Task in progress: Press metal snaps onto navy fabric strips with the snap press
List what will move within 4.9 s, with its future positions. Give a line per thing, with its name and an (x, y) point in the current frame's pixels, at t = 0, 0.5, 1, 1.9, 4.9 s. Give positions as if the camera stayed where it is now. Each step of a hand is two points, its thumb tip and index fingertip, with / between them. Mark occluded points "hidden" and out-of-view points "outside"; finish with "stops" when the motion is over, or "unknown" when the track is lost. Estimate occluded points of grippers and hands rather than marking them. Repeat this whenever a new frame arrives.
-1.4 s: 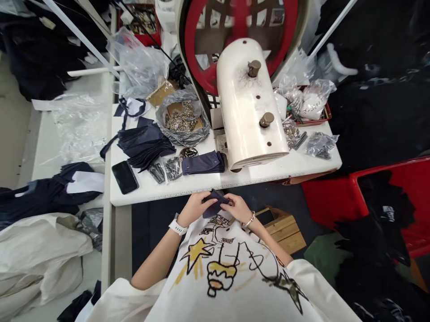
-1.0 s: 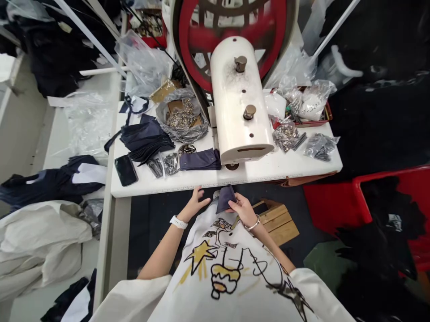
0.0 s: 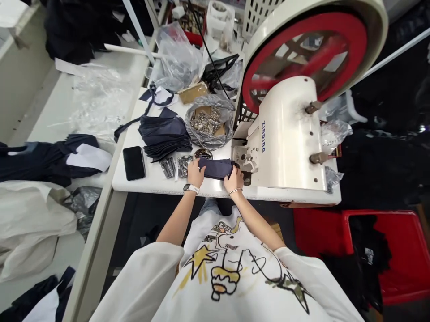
left hand: (205, 166)/(200, 158) (204, 168)/(201, 167) (196, 168)/(190, 172) (210, 178)/(213, 158) (199, 211)/(198, 209)
right hand: (227, 175)/(233, 166) (228, 170)/(228, 167) (229, 170)/(231, 174) (222, 182)/(218, 159) (224, 196)/(218, 189)

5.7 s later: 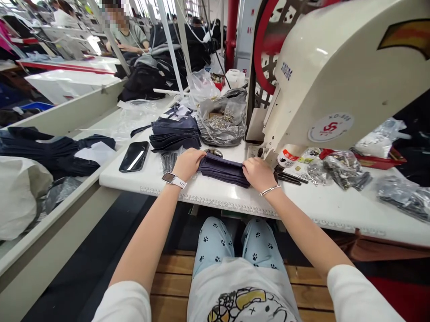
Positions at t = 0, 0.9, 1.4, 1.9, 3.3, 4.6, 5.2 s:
left hand: (202, 156)/(206, 155) (203, 160)/(207, 160) (203, 164)/(207, 164) (203, 167)/(206, 163) (202, 169)/(203, 170) (191, 169)/(195, 166) (201, 171)/(200, 169)
right hand: (245, 166)/(244, 168) (250, 170)/(245, 170) (250, 178)/(245, 178) (250, 177)/(246, 175) (210, 172)/(207, 170) (209, 166)/(206, 166) (211, 165)/(207, 165)

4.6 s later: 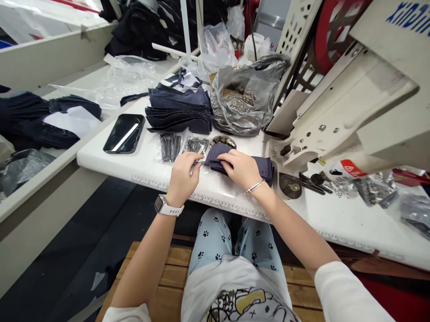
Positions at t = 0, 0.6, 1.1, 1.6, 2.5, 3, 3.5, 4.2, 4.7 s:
stack of navy fabric strips with snaps: (240, 165) (239, 164) (234, 165) (233, 164) (220, 160) stops
clear bag of metal snaps: (376, 189) (376, 189) (376, 189) (376, 189) (376, 189) (376, 189) (377, 175) (382, 196) (378, 195)
left hand: (201, 162)/(205, 158) (212, 165)/(210, 162) (214, 165)/(216, 158) (219, 164)/(221, 159) unknown
right hand: (223, 161)/(218, 159) (225, 159)/(219, 158) (260, 170)/(251, 165) (270, 177)/(261, 175) (386, 239)/(379, 229) (391, 230)/(382, 218) (379, 180)/(373, 179) (381, 211)/(372, 209) (379, 207)/(379, 201)

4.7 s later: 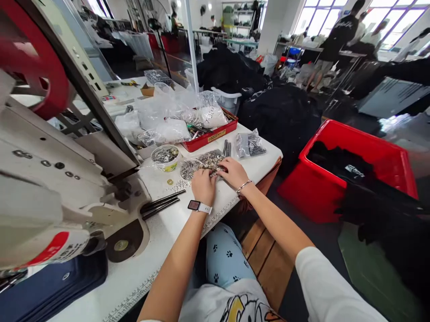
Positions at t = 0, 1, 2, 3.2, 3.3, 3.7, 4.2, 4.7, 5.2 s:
clear bag of metal snaps: (212, 163) (216, 166) (216, 166) (217, 170) (217, 170) (220, 175) (224, 179) (223, 182) (227, 183)
left hand: (215, 175)/(214, 174) (210, 177)/(210, 171) (218, 177)/(217, 178) (209, 166)/(204, 158) (207, 167)/(204, 159) (205, 169)/(205, 159) (214, 170)/(215, 172) (219, 169)/(221, 170) (221, 174)/(222, 177)
right hand: (218, 171)/(216, 166) (230, 166)/(228, 161) (230, 169)/(228, 168) (225, 169)/(224, 166) (226, 169)/(224, 167) (234, 175)/(232, 179) (220, 162)/(219, 161) (224, 166)/(219, 170) (228, 167)/(224, 172)

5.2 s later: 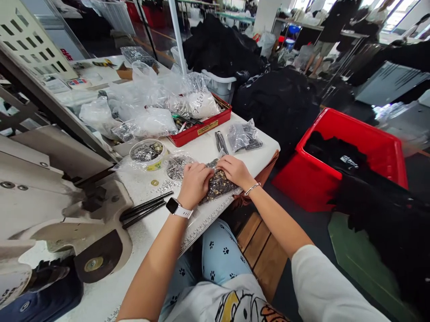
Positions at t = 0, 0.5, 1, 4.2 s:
left hand: (212, 173)/(213, 176) (211, 175)/(216, 177) (209, 173)/(212, 172) (198, 159)/(197, 163)
right hand: (220, 165)/(216, 171) (218, 166)/(214, 168) (212, 172)/(211, 172) (205, 167)/(203, 161)

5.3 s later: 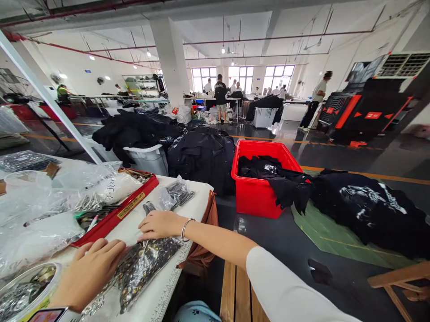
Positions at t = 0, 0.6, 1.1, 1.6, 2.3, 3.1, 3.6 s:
clear bag of metal snaps: (142, 267) (137, 259) (135, 252) (114, 273) outside stops
left hand: (119, 252)/(121, 257) (121, 238)/(126, 242) outside unknown
right hand: (138, 244)/(147, 236) (146, 227)/(147, 228) (143, 228)/(144, 228) (104, 252)/(108, 247) unknown

